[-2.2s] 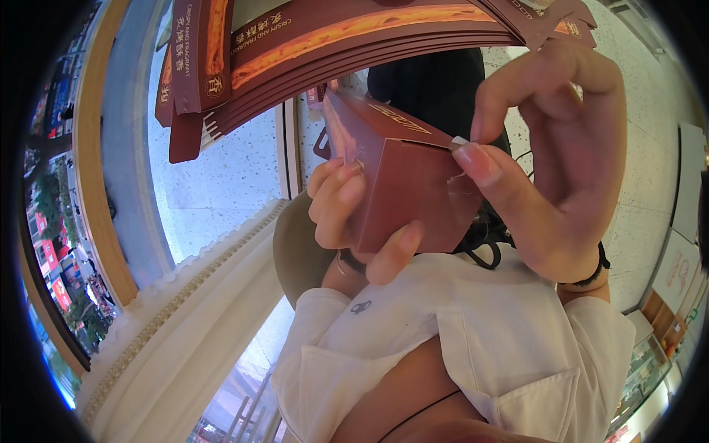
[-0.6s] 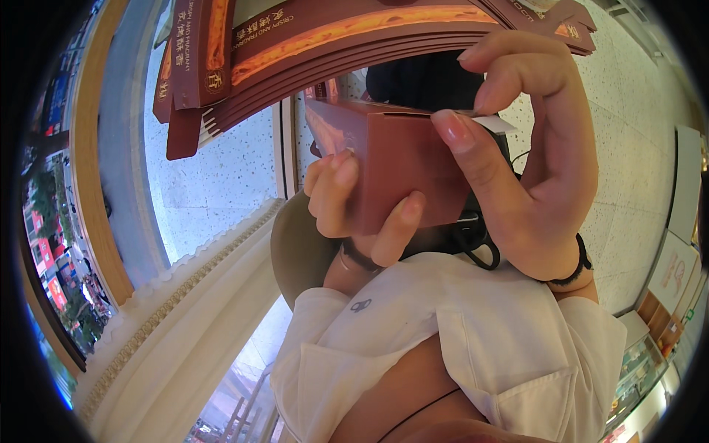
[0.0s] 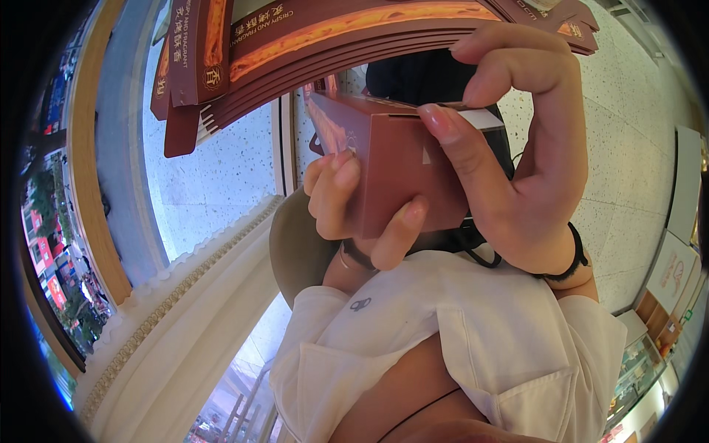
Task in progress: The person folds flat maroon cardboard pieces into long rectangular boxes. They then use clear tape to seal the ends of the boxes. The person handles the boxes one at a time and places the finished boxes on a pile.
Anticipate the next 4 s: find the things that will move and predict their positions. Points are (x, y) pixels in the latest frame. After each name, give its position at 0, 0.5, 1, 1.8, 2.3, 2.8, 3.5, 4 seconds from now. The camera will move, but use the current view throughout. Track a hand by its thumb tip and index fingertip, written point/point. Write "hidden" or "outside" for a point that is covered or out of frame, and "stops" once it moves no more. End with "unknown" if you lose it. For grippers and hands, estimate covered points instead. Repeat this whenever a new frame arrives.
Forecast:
long maroon cardboard box: (388, 153) (389, 151) (422, 143) (445, 177) (429, 193) (201, 262) (185, 241) hidden
small piece of clear tape: (480, 119) (488, 106) (502, 81) (468, 120) hidden hidden hidden hidden
left hand: (424, 180)/(402, 218) (427, 174)/(406, 211) (440, 217)/(386, 68) (467, 268)/(458, 157) (442, 311)/(455, 219) unknown
right hand: (434, 108)/(466, 87) (456, 108)/(479, 88) (471, 85)/(480, 63) (454, 145)/(475, 128) (458, 138)/(429, 103) (333, 200)/(268, 120) unknown

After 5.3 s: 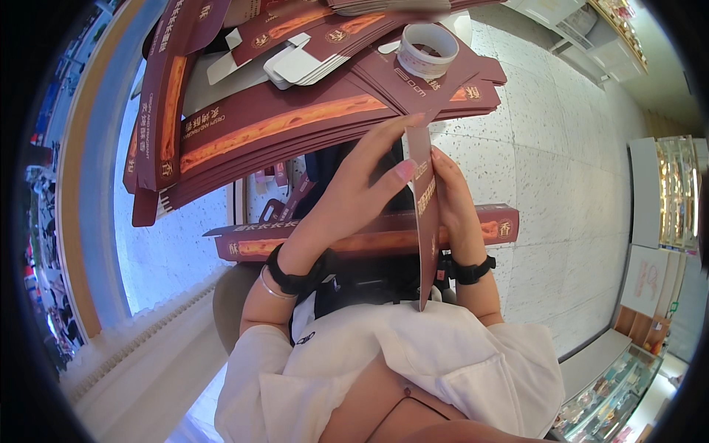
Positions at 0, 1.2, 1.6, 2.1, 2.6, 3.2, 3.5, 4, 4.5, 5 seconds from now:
long maroon cardboard box: (371, 236) (338, 240) (354, 241) (313, 259) stops
maroon cardboard sleeve with rounded flap: (424, 205) (331, 154) (300, 188) (375, 222) (385, 230) (391, 239) (393, 247) (398, 213) (391, 259) (407, 254)
left hand: (410, 161)/(410, 117) (260, 157)/(252, 126) (269, 194)/(263, 167) (318, 185)/(315, 162) (325, 195)/(324, 170) (325, 205)/(331, 181) (329, 228)/(337, 184) (388, 198)/(376, 110) (382, 216)/(383, 179) (373, 206)/(373, 187)
right hand: (436, 152)/(415, 143) (417, 212)/(417, 176) (433, 257)/(417, 215) (432, 167)/(405, 153) (428, 173)/(409, 155) (434, 170)/(422, 167) (420, 192)/(406, 180) (429, 145)/(412, 137) (415, 191)/(410, 178) (449, 175)/(439, 160)

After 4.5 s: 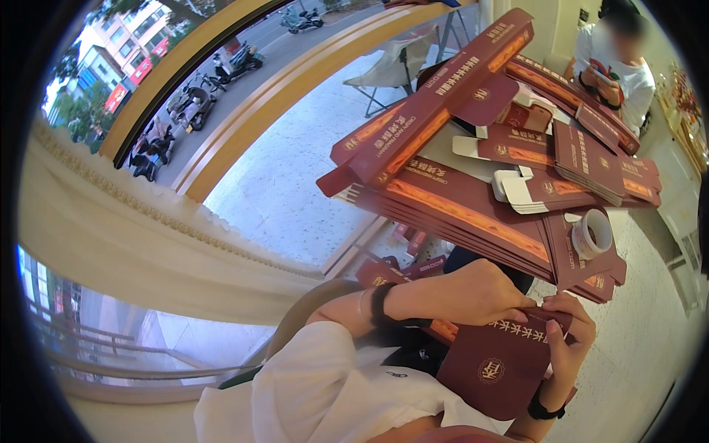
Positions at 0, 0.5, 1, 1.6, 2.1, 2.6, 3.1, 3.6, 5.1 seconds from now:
maroon cardboard sleeve with rounded flap: (501, 357) (512, 359) (556, 342) (587, 308) (557, 292) (524, 351) (509, 364) (517, 363) (495, 323)
left hand: (513, 327)/(528, 304) (519, 316)/(523, 305) (517, 251)/(546, 227) (557, 273)/(566, 251) (553, 253)/(553, 221) (536, 359)/(561, 328) (504, 357)/(536, 338) (506, 347)/(536, 319) (509, 324)/(542, 298)
right hand: (546, 323)/(546, 314) (570, 324)/(564, 313) (612, 312)/(609, 291) (583, 293)/(566, 268) (606, 324)/(592, 303) (544, 357)/(554, 348) (550, 379)/(555, 361) (573, 364)/(572, 349) (532, 332)/(540, 322)

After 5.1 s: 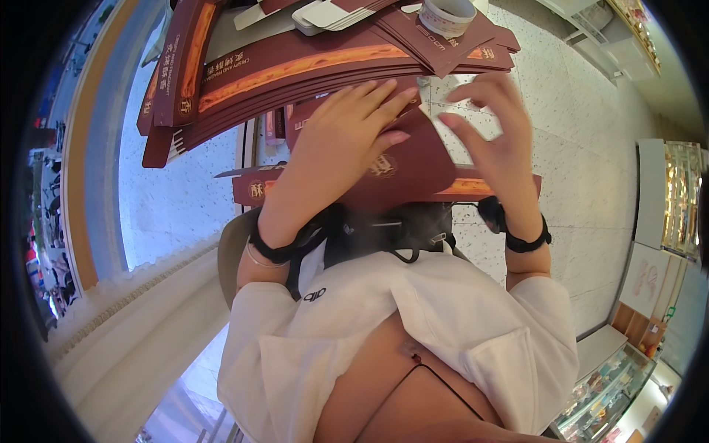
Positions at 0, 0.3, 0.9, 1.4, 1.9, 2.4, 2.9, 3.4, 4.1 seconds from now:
maroon cardboard sleeve with rounded flap: (382, 150) (378, 156) (402, 151) (360, 132) (362, 77) (372, 94) (385, 109) (402, 101) (445, 72)
left hand: (401, 141)/(418, 92) (399, 157)/(415, 109) (360, 131)/(366, 109) (307, 99)/(307, 122) (325, 158)/(285, 91) (413, 152)/(406, 67) (401, 144)/(417, 93) (387, 152)/(400, 117) (343, 202)/(298, 49)
right hand: (431, 134)/(433, 118) (422, 145)/(423, 133) (455, 114)/(458, 108) (439, 119)/(447, 89) (425, 88)/(418, 91) (416, 136)/(410, 110) (432, 141)/(435, 114) (466, 128)/(469, 114) (531, 90)/(509, 79)

